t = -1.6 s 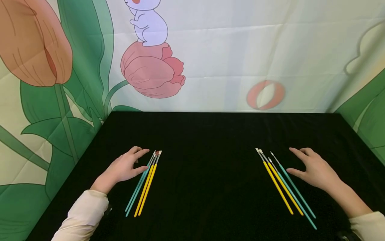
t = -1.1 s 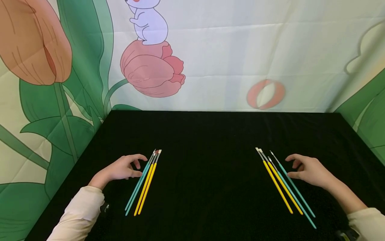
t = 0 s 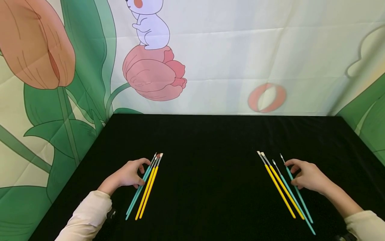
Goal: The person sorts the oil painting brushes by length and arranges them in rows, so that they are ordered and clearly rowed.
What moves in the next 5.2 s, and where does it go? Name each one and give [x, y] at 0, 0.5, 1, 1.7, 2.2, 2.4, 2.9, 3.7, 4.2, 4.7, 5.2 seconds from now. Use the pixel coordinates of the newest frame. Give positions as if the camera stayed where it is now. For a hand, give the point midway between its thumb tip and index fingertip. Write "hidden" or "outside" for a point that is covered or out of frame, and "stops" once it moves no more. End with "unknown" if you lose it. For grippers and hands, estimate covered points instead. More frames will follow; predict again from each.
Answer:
teal paintbrush: [141, 183] [140, 182] [142, 174] [159, 160] [165, 154] [168, 151] [178, 145] [187, 139] [194, 133] [196, 134] [199, 138]
teal paintbrush: [297, 188] [300, 187] [298, 182] [291, 176] [290, 175] [289, 174] [289, 175] [289, 173] [290, 171] [285, 169] [277, 163]
left hand: [152, 170] [150, 172] [150, 163] [165, 151] [171, 145] [174, 142] [183, 137] [191, 132] [196, 128] [198, 129] [200, 133]
right hand: [280, 170] [283, 173] [281, 168] [277, 164] [275, 164] [275, 163] [275, 163] [276, 161] [277, 159] [273, 157] [265, 152]

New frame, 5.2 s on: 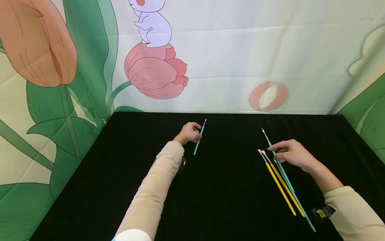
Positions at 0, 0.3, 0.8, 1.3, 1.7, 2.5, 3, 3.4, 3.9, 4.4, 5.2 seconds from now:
teal paintbrush: [279, 161] [269, 155] [257, 151] [246, 149] [239, 147] [229, 143] [223, 141] [221, 140] [218, 138] stops
left hand: [201, 132] [203, 133] [204, 137] [207, 139] stops
right hand: [266, 150] [259, 146] [248, 142] [238, 140] [232, 139] [224, 136] [218, 134] [217, 132] [215, 132] [214, 131] [212, 131]

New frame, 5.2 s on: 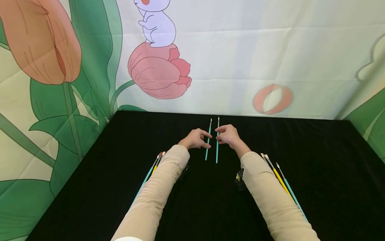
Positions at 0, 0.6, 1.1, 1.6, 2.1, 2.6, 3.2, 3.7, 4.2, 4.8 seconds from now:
left hand: [210, 141] [210, 140] [210, 138] [208, 137] [202, 140] [198, 146] [190, 154] [180, 158] [170, 161] [153, 166]
right hand: [215, 133] [214, 133] [217, 133] [220, 136] [227, 143] [241, 150] [256, 160] [263, 168] [271, 173] [281, 177]

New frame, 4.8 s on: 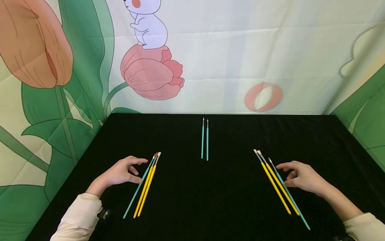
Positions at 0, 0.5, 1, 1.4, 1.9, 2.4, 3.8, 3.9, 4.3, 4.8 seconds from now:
teal paintbrush: [139, 187] [139, 187] [139, 187] [136, 184] [134, 182] [137, 176] [161, 158] [164, 156] [172, 148] [178, 144]
teal paintbrush: [289, 193] [289, 193] [291, 192] [292, 192] [295, 190] [295, 188] [294, 187] [294, 187] [293, 187] [291, 184]
left hand: [149, 166] [148, 169] [149, 170] [146, 169] [145, 169] [147, 163] [168, 149] [170, 147] [178, 139] [183, 135]
right hand: [273, 172] [273, 174] [272, 174] [273, 174] [277, 171] [276, 169] [277, 169] [277, 169] [276, 169] [275, 163]

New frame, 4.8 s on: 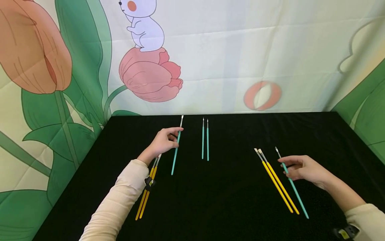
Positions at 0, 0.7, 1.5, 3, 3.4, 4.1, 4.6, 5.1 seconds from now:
teal paintbrush: [177, 145] [181, 138] [189, 133] [195, 138] [199, 139] stops
teal paintbrush: [292, 183] [286, 177] [283, 175] [279, 174] [276, 170] [261, 164] [254, 157] [245, 152]
left hand: [182, 136] [185, 130] [192, 126] [196, 131] [197, 133] [195, 136] [192, 138] [197, 145]
right hand: [275, 162] [272, 158] [269, 156] [265, 155] [263, 153] [249, 147] [244, 142] [237, 137]

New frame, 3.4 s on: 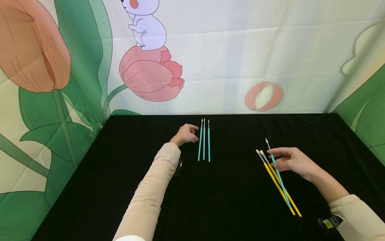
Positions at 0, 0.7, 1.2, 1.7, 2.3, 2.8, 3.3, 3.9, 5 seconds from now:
teal paintbrush: [278, 172] [263, 166] [256, 158] [247, 153] [239, 149] [234, 146] [229, 145] [225, 141] [216, 139]
left hand: [198, 133] [196, 137] [193, 139] [198, 145] stops
right hand: [265, 154] [251, 148] [245, 143] [239, 138] [231, 136] [227, 134] [223, 133] [219, 130] [211, 129]

